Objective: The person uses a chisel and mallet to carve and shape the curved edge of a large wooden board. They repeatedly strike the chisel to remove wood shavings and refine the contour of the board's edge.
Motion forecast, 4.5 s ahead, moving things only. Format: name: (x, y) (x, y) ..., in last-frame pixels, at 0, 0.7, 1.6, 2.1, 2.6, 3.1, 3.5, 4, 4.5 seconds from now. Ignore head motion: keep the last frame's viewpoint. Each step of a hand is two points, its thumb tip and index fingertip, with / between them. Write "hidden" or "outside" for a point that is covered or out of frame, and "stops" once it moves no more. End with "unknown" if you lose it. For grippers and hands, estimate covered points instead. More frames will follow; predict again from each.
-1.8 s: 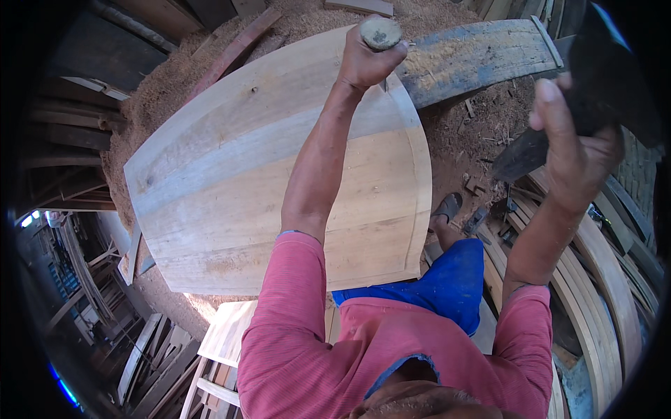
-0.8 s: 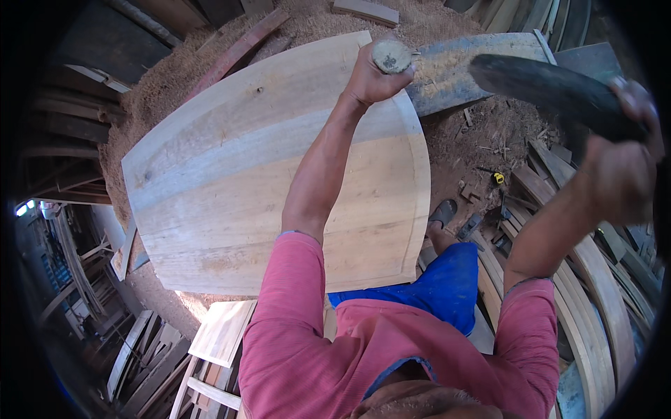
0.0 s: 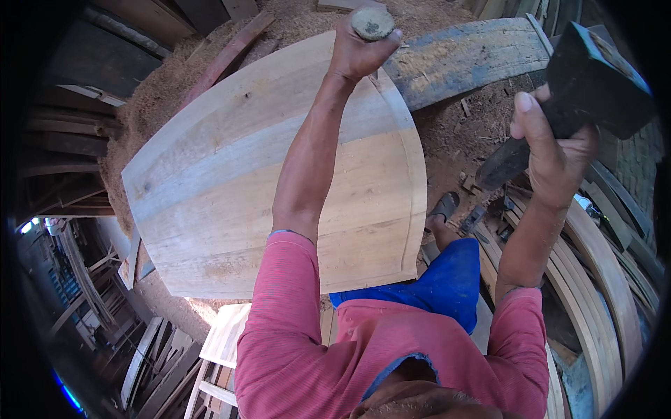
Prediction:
wooden-handled steel chisel: (372, 34) (380, 43) (376, 29) (370, 38) (399, 106) (442, 118) (418, 165) (426, 168) (424, 179)
dark hatchet-shaped mallet: (571, 105) (575, 106) (580, 95) (447, 42) (453, 79) (450, 84) stops
left hand: (396, 34)/(388, 26) (404, 49)/(393, 42) (396, 32)/(391, 22) (393, 37)/(382, 30) (434, 123)/(432, 100) (405, 170)/(403, 121) (402, 120)/(399, 115) (406, 133)/(409, 122) (399, 131)/(401, 133)
right hand: (524, 97)/(530, 97) (588, 63)/(592, 47) (545, 70)/(550, 71) (430, 56)/(443, 48) (445, 80)/(456, 74) (435, 138)/(429, 122) (415, 180)/(413, 156) (418, 181)/(416, 162) (421, 191)/(419, 171)

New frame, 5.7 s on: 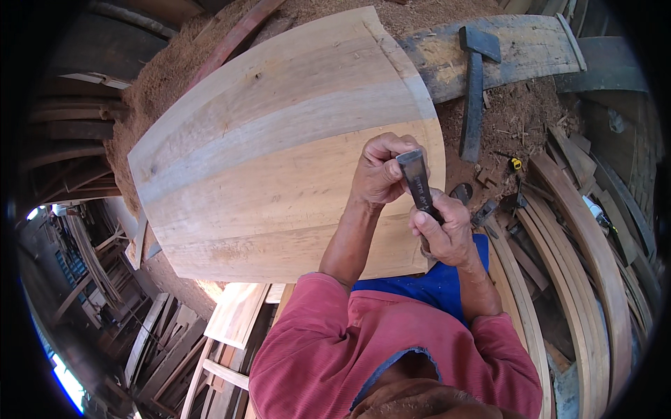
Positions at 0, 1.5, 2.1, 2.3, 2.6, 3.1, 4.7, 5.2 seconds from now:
wooden-handled steel chisel: (424, 201) (441, 221) (441, 221) (442, 222) (443, 219) (445, 184) (458, 199) (513, 182)
left hand: (394, 171)/(408, 146) (372, 60)/(349, 33) (377, 60)/(363, 36) (376, 72)/(384, 57) (377, 101)/(384, 97) (365, 41)/(343, 19) (357, 93)/(340, 63) (427, 151)/(420, 106)
right hand: (418, 212)/(409, 196) (430, 224)/(438, 222) (429, 226)/(435, 227) (430, 226)/(435, 227) (433, 226)/(438, 228) (443, 216)/(442, 189) (451, 200)/(450, 202) (508, 191)/(498, 182)

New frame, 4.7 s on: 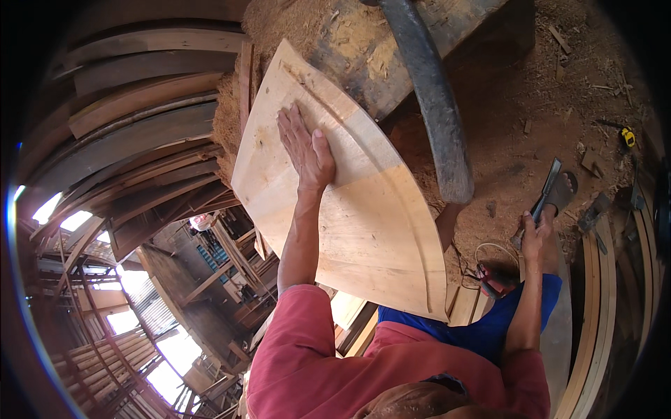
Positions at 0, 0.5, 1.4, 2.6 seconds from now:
wooden-handled steel chisel: (538, 207) (568, 223) (296, 57) (332, 28)
dark hatchet-shaped mallet: (425, 68) (425, 68) (439, 50) outside
left hand: (320, 130)/(293, 105) (411, 182)/(365, 131) (312, 16)/outside (364, 11)/outside
right hand: (528, 210)/(528, 211) (552, 243)/(545, 219) (451, 114)/(466, 100) outside

